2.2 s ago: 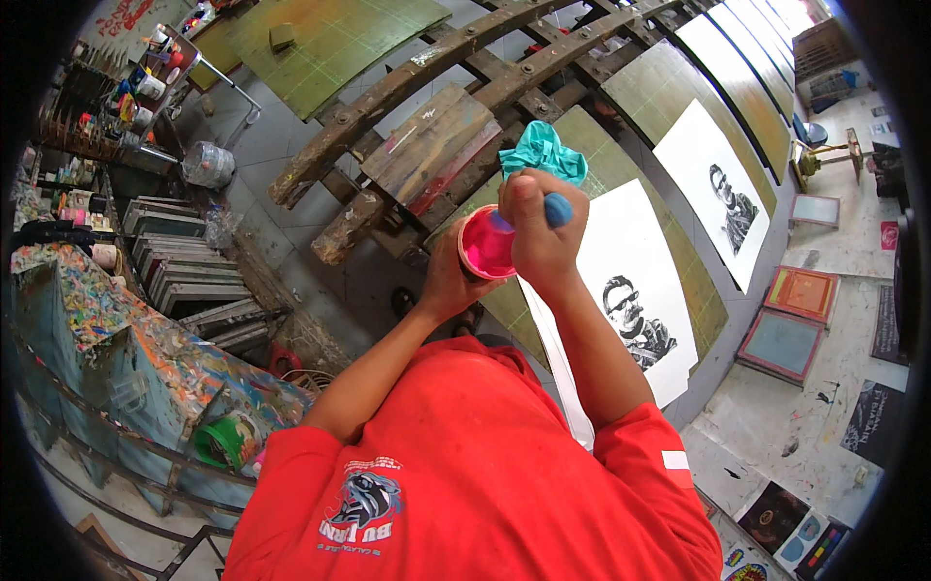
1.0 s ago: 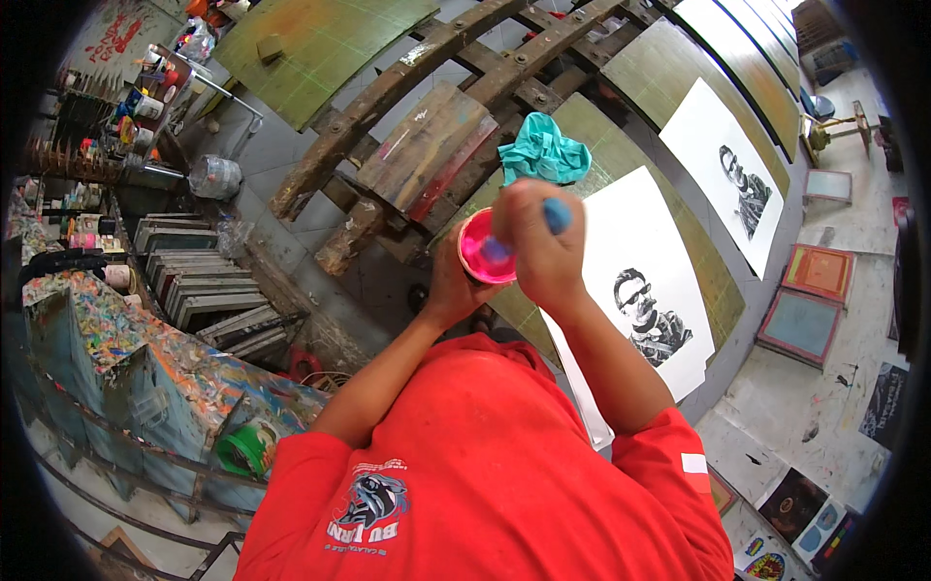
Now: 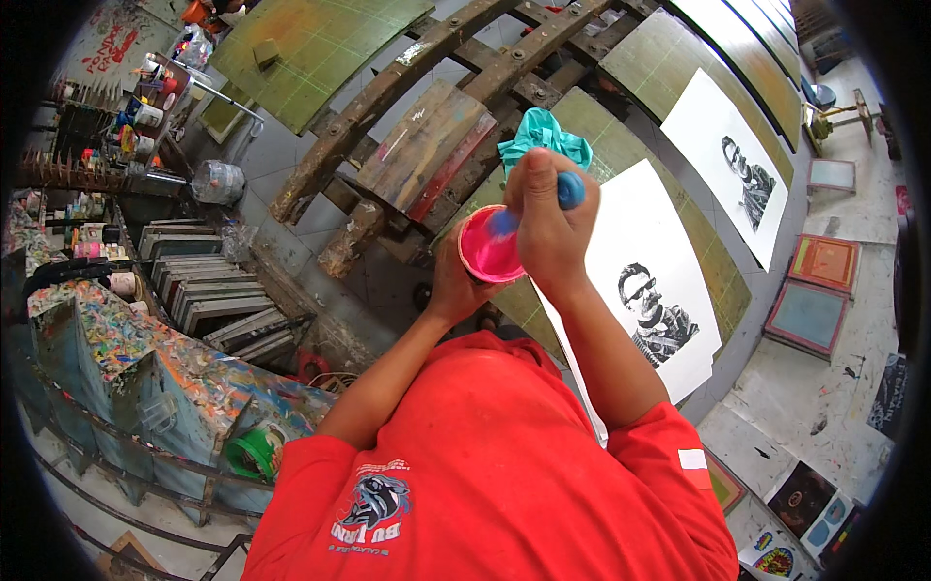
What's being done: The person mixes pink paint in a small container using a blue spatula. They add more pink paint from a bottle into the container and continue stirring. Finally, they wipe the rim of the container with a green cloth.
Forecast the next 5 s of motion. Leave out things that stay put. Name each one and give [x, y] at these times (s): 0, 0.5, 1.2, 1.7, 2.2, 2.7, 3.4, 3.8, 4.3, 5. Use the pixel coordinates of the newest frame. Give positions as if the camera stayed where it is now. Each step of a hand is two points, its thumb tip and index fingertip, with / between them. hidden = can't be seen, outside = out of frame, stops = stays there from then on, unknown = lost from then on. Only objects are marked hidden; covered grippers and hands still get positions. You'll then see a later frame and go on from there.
small container of pink paint: [492, 244] [481, 250] [490, 248] [490, 245] [476, 254] [471, 250] [479, 259] [465, 255] [453, 254] [465, 257]
blue spatula: [529, 211] [515, 217] [514, 214] [526, 217] [531, 231] [541, 234] [568, 291] [542, 305] [541, 299] [560, 300]
left hand: [513, 280]/[474, 221] [514, 274]/[489, 223] [516, 277]/[484, 222] [516, 280]/[484, 220] [505, 275]/[473, 224] [505, 276]/[477, 224] [484, 281]/[453, 222] [479, 285]/[440, 218] [471, 285]/[433, 220] [478, 280]/[444, 220]
right hand: [474, 178]/[480, 204] [428, 213]/[459, 236] [462, 185]/[463, 209] [488, 180]/[499, 218] [482, 200]/[496, 238] [499, 213]/[503, 242] [554, 306]/[555, 287] [527, 306]/[535, 293] [526, 304]/[535, 291] [541, 313]/[549, 305]

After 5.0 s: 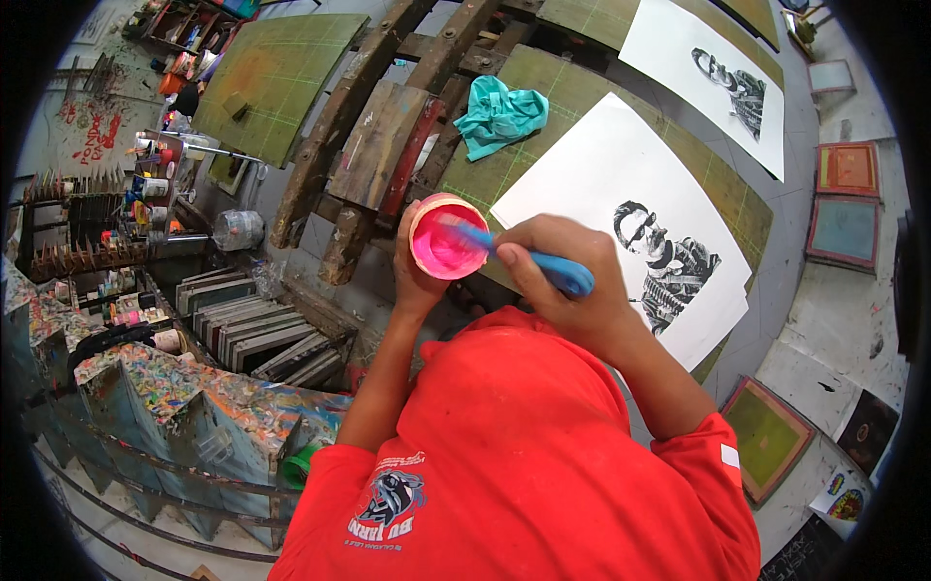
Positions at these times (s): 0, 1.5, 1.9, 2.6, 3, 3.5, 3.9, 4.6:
small container of pink paint: [448, 237] [449, 231] [448, 229] [465, 234] [459, 234] [461, 232] stops
blue spatula: [512, 251] [504, 253] [493, 262] [528, 260] [517, 277] [528, 259] [548, 254] [530, 284]
left hand: [469, 257]/[416, 207] [459, 252]/[426, 190] [459, 253]/[430, 185] [466, 257]/[433, 191] [462, 254]/[426, 197] [465, 254]/[434, 191] stops
right hand: [493, 268]/[503, 259] [491, 281]/[489, 258] [504, 315]/[485, 291] [522, 269]/[519, 262] [511, 277]/[510, 264] [523, 281]/[518, 268] [545, 275]/[544, 263] [530, 292]/[530, 276]

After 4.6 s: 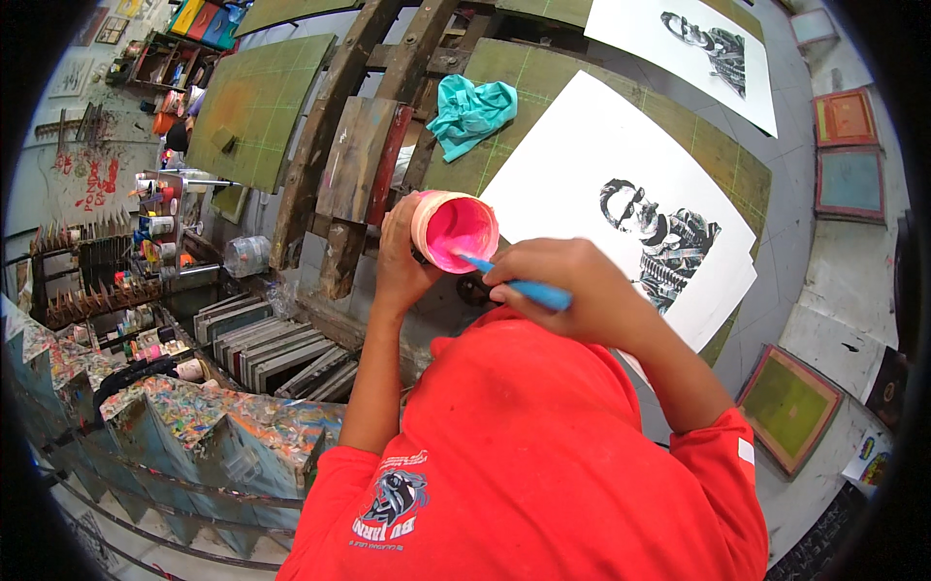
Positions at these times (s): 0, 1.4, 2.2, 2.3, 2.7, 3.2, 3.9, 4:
small container of pink paint: [454, 231] [435, 228] [402, 243] [396, 246] [382, 257] [384, 268] [453, 280] [445, 275]
blue spatula: [503, 277] [477, 296] [488, 265] [487, 268] [507, 268] [471, 294] [403, 248] [397, 246]
left hand: [454, 250]/[417, 194] [455, 259]/[405, 208] [425, 259]/[348, 236] [416, 260]/[340, 242] [403, 269]/[330, 259] [400, 277]/[338, 266] [485, 293]/[448, 247] [485, 292]/[447, 247]
right hand: [504, 286]/[503, 269] [518, 356]/[492, 338] [574, 259]/[558, 261] [571, 263]/[558, 265] [598, 258]/[584, 260] [522, 291]/[516, 292] [349, 240]/[398, 255] [342, 236]/[394, 248]

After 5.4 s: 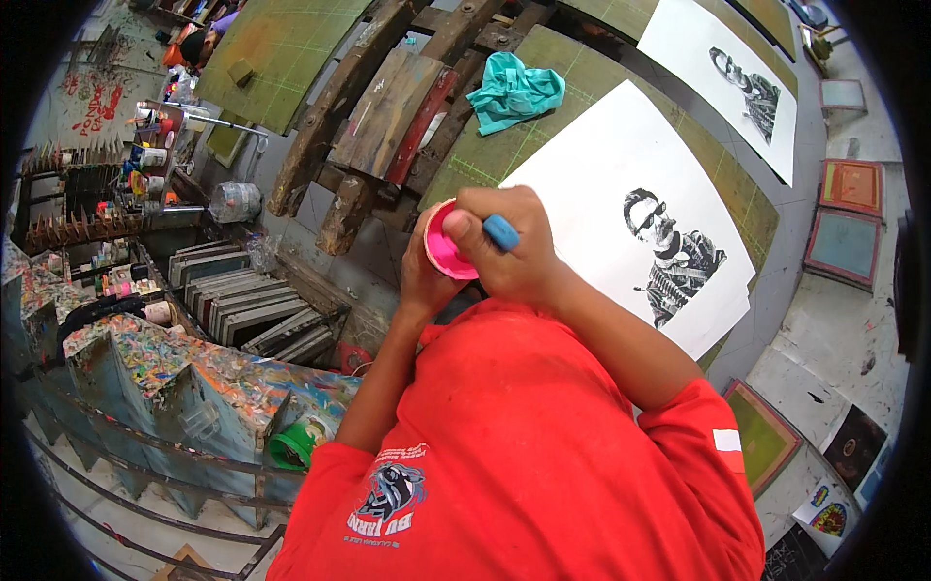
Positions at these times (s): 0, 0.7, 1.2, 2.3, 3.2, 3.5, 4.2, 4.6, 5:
small container of pink paint: [449, 243] [450, 241] [428, 260] [419, 267] [412, 272] [413, 270] [404, 273] stops
blue spatula: [484, 235] [511, 205] [486, 275] [495, 274] [486, 253] [481, 280] [476, 283] [477, 265] [480, 263]
left hand: [486, 262]/[447, 208] [473, 269]/[432, 217] [427, 286]/[387, 226] [415, 295]/[377, 237] [414, 295]/[373, 240] [413, 295]/[370, 239] [406, 292]/[358, 243] stops
right hand: [434, 219]/[478, 240] [488, 172]/[492, 199] [501, 283]/[492, 264] [499, 288]/[493, 277] [491, 278]/[484, 260] [484, 297]/[477, 280] [476, 301]/[468, 286] [477, 291]/[470, 275] [475, 291]/[469, 269]

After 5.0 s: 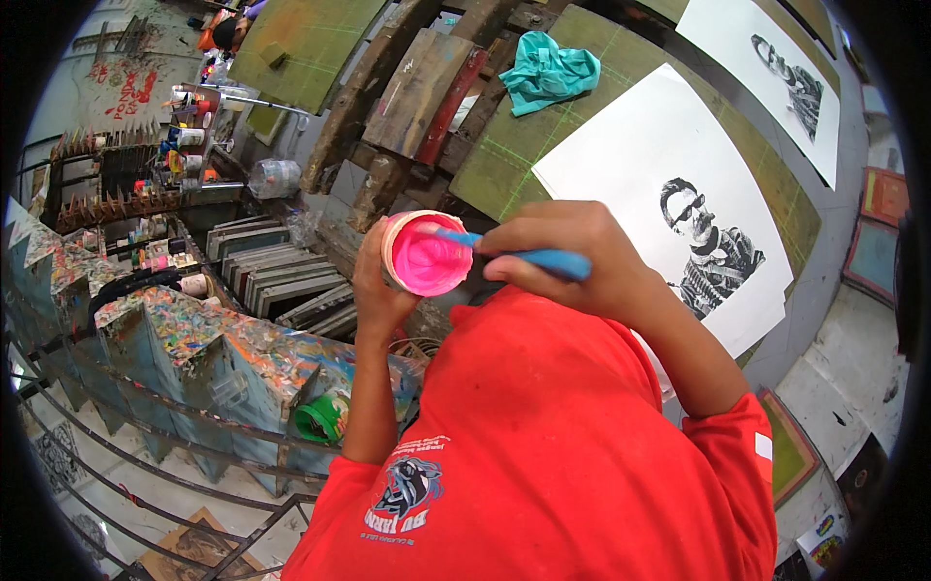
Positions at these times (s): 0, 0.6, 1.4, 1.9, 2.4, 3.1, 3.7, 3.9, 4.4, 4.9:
small container of pink paint: [426, 253] [435, 251] [421, 246] [444, 231] [428, 206] [444, 205] [456, 199] [453, 191] [457, 193] [466, 181]
blue spatula: [499, 248] [494, 268] [504, 235] [520, 225] [499, 283] [545, 219] [559, 235] [559, 228] [550, 234] [570, 206]
left hand: [434, 274]/[387, 220] [433, 273]/[391, 217] [439, 268]/[402, 219] [467, 262]/[415, 205] [452, 239]/[392, 194] [463, 229]/[400, 190] [465, 219]/[414, 180] [472, 212]/[408, 179] [472, 214]/[404, 178] [496, 213]/[423, 172]
right hand: [493, 277]/[488, 254] [495, 290]/[485, 270] [515, 231]/[509, 233] [563, 222]/[553, 215] [577, 378]/[555, 354] [620, 233]/[608, 222] [635, 222]/[615, 231] [637, 219]/[612, 227] [595, 224]/[582, 233] [675, 194]/[649, 203]

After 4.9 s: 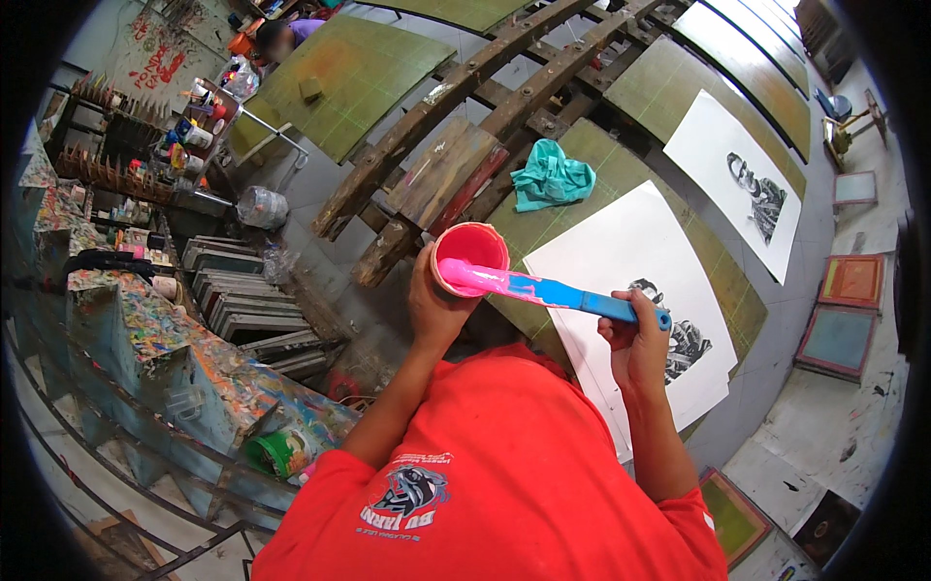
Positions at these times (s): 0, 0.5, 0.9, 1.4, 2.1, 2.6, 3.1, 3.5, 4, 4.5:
small container of pink paint: [470, 260] [490, 256] [488, 256] [478, 260] [487, 260] stops
blue spatula: [553, 293] [570, 282] [568, 279] [563, 278] [610, 222] [603, 228] [611, 237] [595, 247] [578, 268] [515, 252]
left hand: [486, 291]/[432, 244] [508, 292]/[468, 243] [507, 292]/[467, 240] [505, 290]/[471, 244] [500, 315]/[445, 269] [439, 398]/[420, 394] [420, 404]/[406, 399] [407, 422]/[399, 418] [391, 418]/[384, 413] [391, 421]/[384, 417]
right hand: [639, 290]/[617, 296] [654, 291]/[634, 294] [652, 286]/[632, 289] [647, 287]/[625, 288] [687, 251]/[668, 248] [683, 250]/[666, 248] [689, 270]/[670, 266] [674, 293]/[654, 287] [654, 304]/[636, 297] [514, 233]/[534, 233]

